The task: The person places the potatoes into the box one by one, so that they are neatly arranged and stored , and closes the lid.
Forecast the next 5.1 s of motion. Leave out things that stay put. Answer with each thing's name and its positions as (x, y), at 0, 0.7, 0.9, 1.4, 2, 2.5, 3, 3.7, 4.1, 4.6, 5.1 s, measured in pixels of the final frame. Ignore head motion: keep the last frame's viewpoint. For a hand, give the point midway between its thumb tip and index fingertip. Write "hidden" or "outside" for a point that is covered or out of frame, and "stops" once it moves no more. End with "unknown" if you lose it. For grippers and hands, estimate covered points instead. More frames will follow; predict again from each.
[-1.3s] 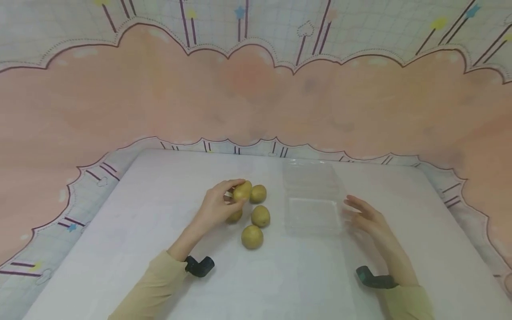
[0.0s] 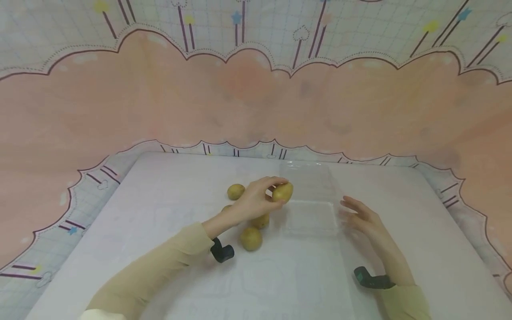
elongated yellow potato: (282, 193) (302, 195) (308, 196) (322, 198) (332, 201) (331, 203) (331, 203) (330, 203) (330, 203) (325, 204) (325, 204)
left hand: (280, 192) (300, 195) (306, 196) (320, 198) (327, 200) (327, 202) (327, 203) (320, 205) (316, 203) stops

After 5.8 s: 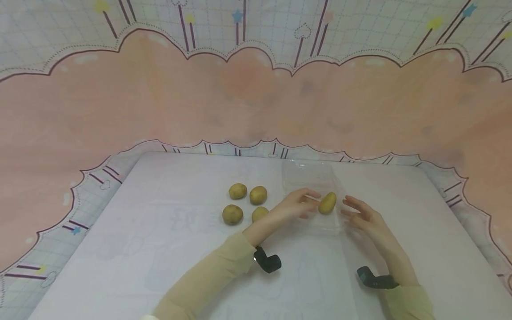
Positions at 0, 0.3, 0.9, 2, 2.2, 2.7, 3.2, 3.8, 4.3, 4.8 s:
left hand: (313, 201) (308, 203) (289, 202) (231, 188) (229, 190) (228, 201) (228, 209) stops

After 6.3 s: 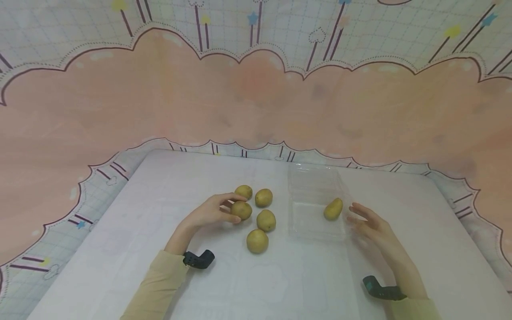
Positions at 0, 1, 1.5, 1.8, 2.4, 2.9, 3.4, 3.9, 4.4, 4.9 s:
darker oval potato: (241, 211) (252, 213) (265, 213) (274, 210) (293, 206) (306, 205) (311, 204) (314, 202) (318, 202) (321, 205)
left hand: (238, 210) (249, 213) (261, 213) (271, 210) (290, 206) (303, 204) (309, 203) (312, 202) (316, 201) (316, 205)

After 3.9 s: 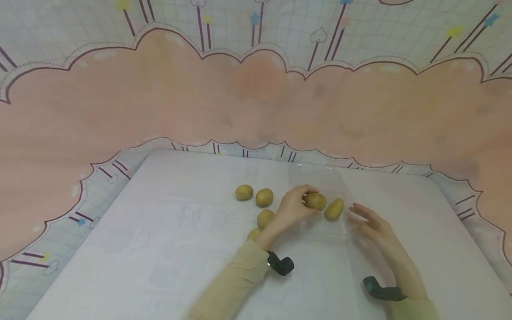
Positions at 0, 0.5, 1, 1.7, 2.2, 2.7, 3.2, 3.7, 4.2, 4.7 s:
darker oval potato: (315, 202) (319, 202) (322, 205) (324, 207) stops
left hand: (313, 202) (316, 201) (317, 205) (318, 206) (318, 204) (321, 204) (321, 206) (321, 209) (320, 211) (317, 211)

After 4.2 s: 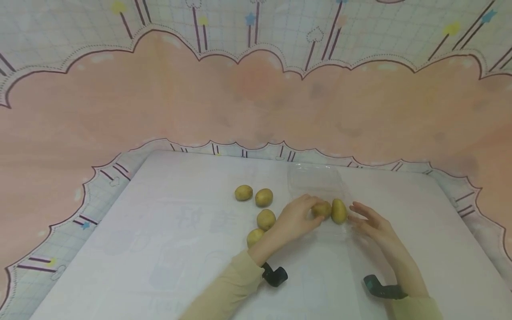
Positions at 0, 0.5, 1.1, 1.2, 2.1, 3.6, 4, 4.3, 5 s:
left hand: (318, 210) (315, 211) (304, 214) (301, 215) (275, 223) (254, 239) stops

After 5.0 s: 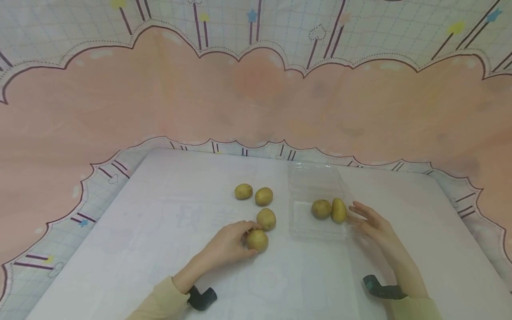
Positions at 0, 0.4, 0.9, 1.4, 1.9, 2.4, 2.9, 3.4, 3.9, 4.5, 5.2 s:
round yellow potato: (257, 241) (257, 243) (259, 243) (264, 240) (270, 236) (276, 232) (281, 229) (286, 224) (296, 213) (304, 204) (305, 201)
left hand: (253, 240) (253, 242) (255, 242) (260, 240) (265, 237) (272, 233) (276, 229) (282, 224) (291, 212) (300, 203) (301, 201)

